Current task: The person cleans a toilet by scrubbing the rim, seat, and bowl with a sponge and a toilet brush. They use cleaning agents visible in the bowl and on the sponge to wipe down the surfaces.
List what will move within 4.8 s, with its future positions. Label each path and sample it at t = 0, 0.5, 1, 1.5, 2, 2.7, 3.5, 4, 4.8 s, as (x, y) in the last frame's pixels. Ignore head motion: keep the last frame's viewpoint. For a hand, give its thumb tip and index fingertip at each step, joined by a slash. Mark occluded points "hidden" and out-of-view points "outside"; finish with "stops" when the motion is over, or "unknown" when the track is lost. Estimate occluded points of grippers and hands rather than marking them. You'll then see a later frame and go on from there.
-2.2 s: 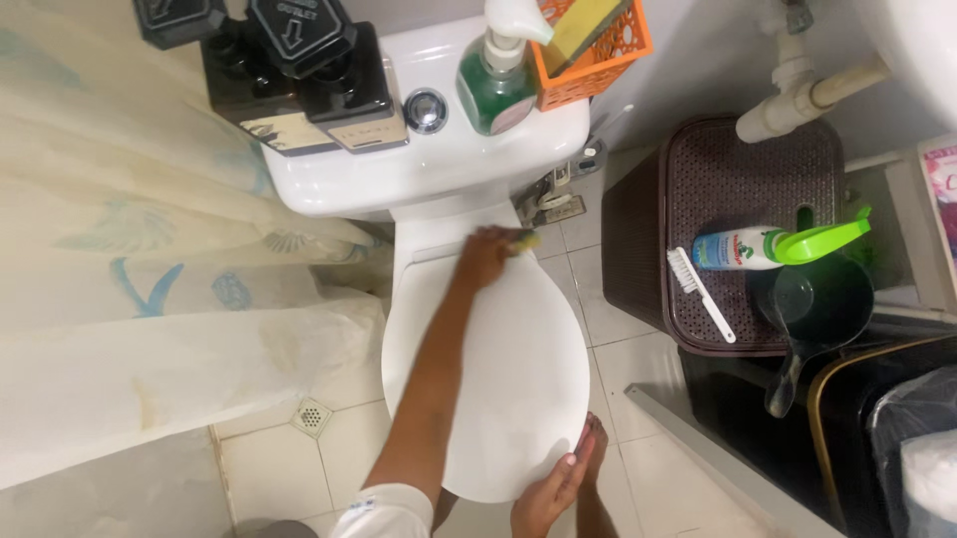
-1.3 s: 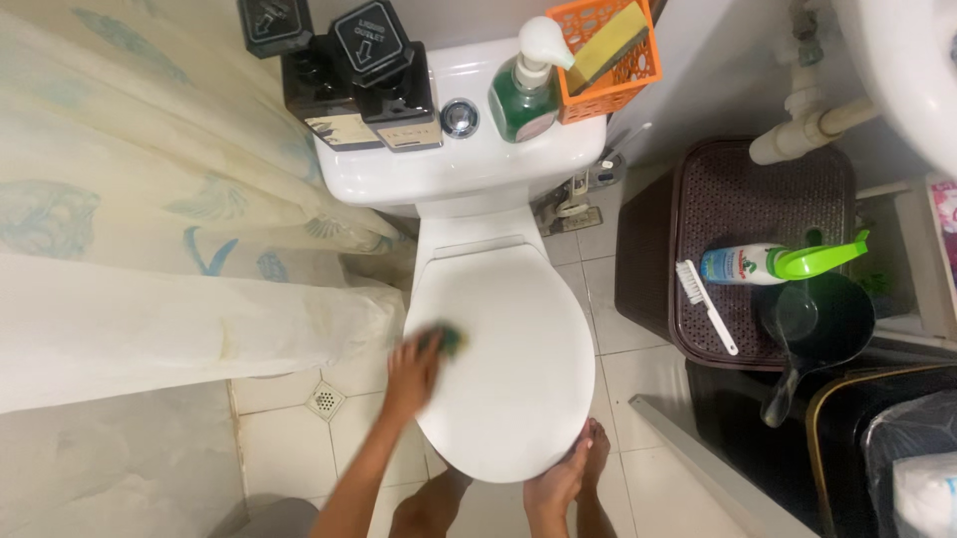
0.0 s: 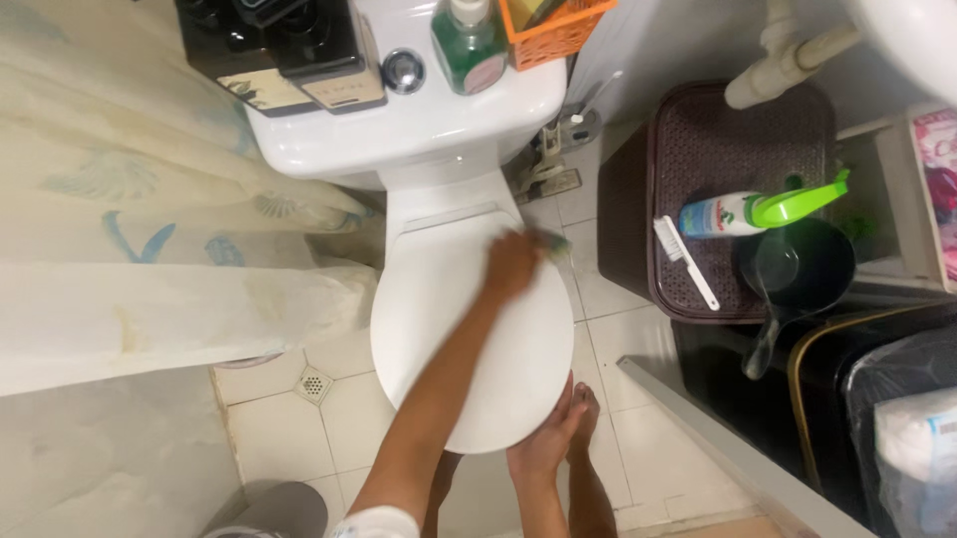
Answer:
green and yellow scrub sponge: (547, 245) (429, 391) (521, 249) (446, 376) (408, 226) (490, 246) (422, 345) (531, 321) (447, 249)
left hand: (537, 254)/(536, 239) (425, 417)/(430, 383) (517, 263)/(521, 240) (447, 395)/(444, 367) (407, 239)/(409, 223) (493, 264)/(494, 241) (424, 361)/(428, 335) (545, 348)/(550, 320) (453, 349)/(425, 332)
right hand: (587, 406)/(561, 371) (591, 406)/(566, 373) (556, 396)/(567, 387) (538, 389)/(565, 384) (541, 377)/(570, 361) (546, 368)/(583, 352) (566, 385)/(586, 363) (549, 328)/(553, 305) (460, 261)/(444, 239)

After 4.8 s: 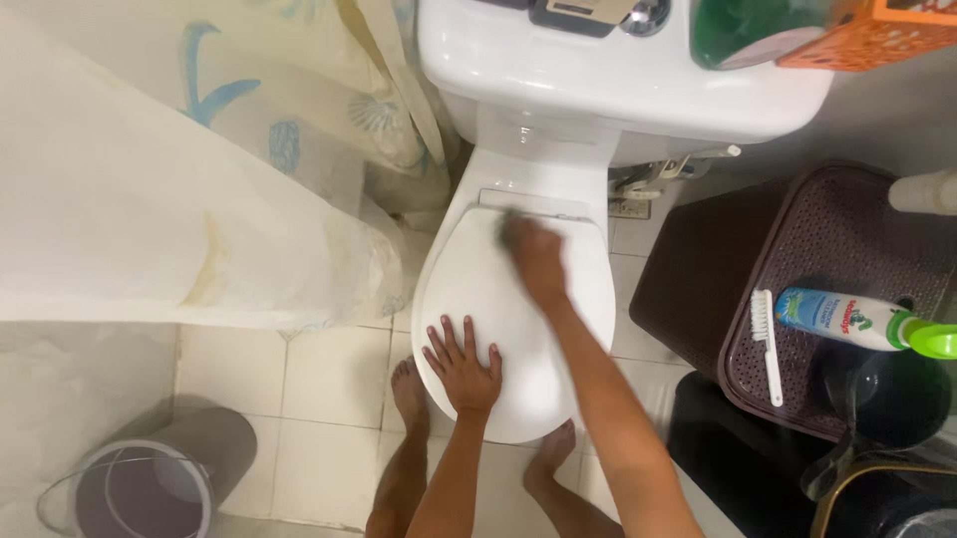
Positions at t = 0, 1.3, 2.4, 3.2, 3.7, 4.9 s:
green and yellow scrub sponge: (513, 230) (641, 202) (792, 160) (743, 156) (701, 64) hidden
green soap pump bottle: (755, 30) (755, 30) (755, 30) (756, 15) (513, 269) hidden
orange plastic basket holding a sponge: (875, 33) (875, 33) (875, 33) (875, 33) (875, 33) outside
left hand: (492, 347)/(466, 318) (501, 427)/(441, 399) (475, 426)/(461, 398) (847, 7)/outside (524, 298)/(523, 255) outside
right hand: (523, 249)/(513, 219) (641, 198)/(653, 185) (739, 181)/(800, 154) (713, 205)/(753, 147) (679, 117)/(713, 60) (701, 178)/(718, 148)

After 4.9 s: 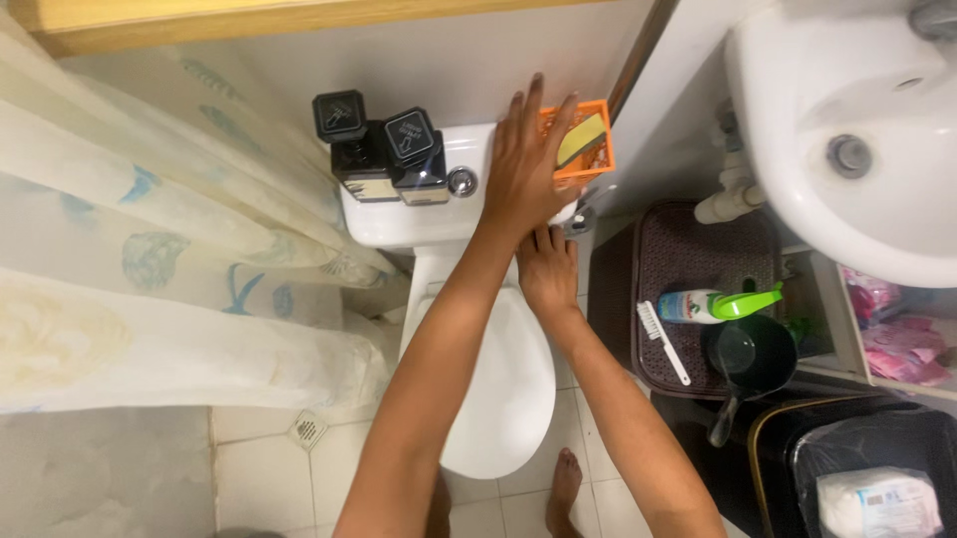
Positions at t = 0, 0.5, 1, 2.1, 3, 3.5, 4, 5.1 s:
green and yellow scrub sponge: hidden (524, 148) (541, 146) (567, 350) (557, 378) (551, 371) (547, 371) (459, 327)
green soap pump bottle: hidden hidden (443, 333) (443, 333) (457, 326) (505, 212) (515, 205) (503, 190)
orange plastic basket holding a sponge: (577, 142) (474, 309) (451, 400) (554, 152) stops
left hand: (577, 187)/(570, 95) (479, 348)/(441, 261) (464, 433)/(420, 366) (544, 228)/(529, 169) (440, 349)/(455, 322) (486, 206)/(516, 187) (506, 198)/(526, 143) (406, 508)/(402, 493)
right hand: (520, 249)/(524, 230) (524, 175)/(529, 142) (547, 174)/(550, 145) (586, 340)/(577, 330) (575, 370)/(565, 363) (571, 364)/(564, 357) (551, 362)/(555, 352) (472, 331)/(453, 326)

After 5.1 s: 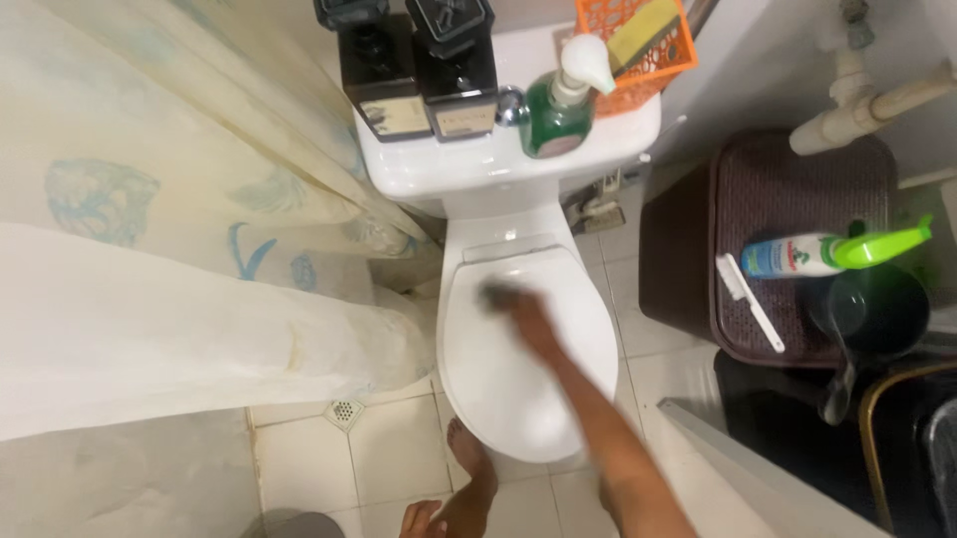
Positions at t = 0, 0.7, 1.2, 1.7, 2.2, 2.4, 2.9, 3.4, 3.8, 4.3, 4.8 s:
green and yellow scrub sponge: (499, 297) (500, 404) (628, 324) (749, 171) (739, 193) stops
white scrub brush: (749, 302) (749, 302) (749, 302) (749, 302) (748, 282) (750, 284) (657, 172) (636, 168) (636, 152) stops
white toilet lid: (528, 354) (528, 354) (528, 354) (528, 354) (528, 354) (528, 354) (528, 354) (528, 354) (528, 354) (521, 341) (566, 310)
left hand: (451, 501)/(446, 483) (455, 498)/(452, 485) (490, 497)/(481, 478) (515, 470)/(507, 450) (556, 370)/(539, 319) (561, 352)/(541, 295) (535, 380)/(517, 357) (498, 445)/(489, 447) (505, 437)/(499, 442) (496, 445)/(491, 448) (464, 359)/(465, 370)
right hand: (516, 301)/(493, 295) (516, 429)/(498, 418) (632, 325)/(649, 312) (718, 196)/(739, 173) (746, 311)/(762, 299) (747, 320)/(755, 313) (677, 189)/(679, 183) (648, 174)/(653, 171) (650, 165)/(645, 151) (643, 205)/(643, 187) (723, 353)/(722, 342)

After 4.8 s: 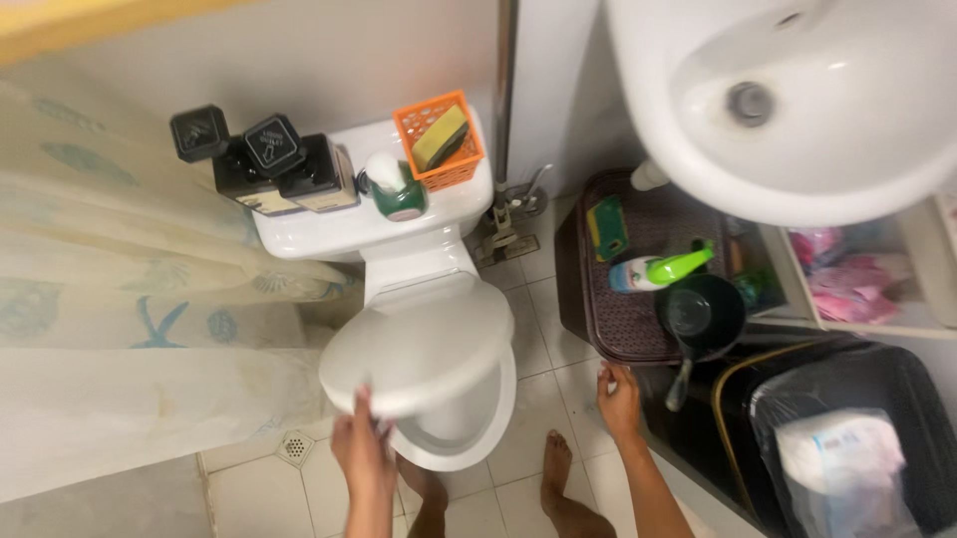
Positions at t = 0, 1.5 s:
white toilet lid: (417, 348) outside
white toilet seat: (422, 366) outside
left hand: (361, 394)/(368, 404) outside
right hand: (602, 370)/(602, 360) outside

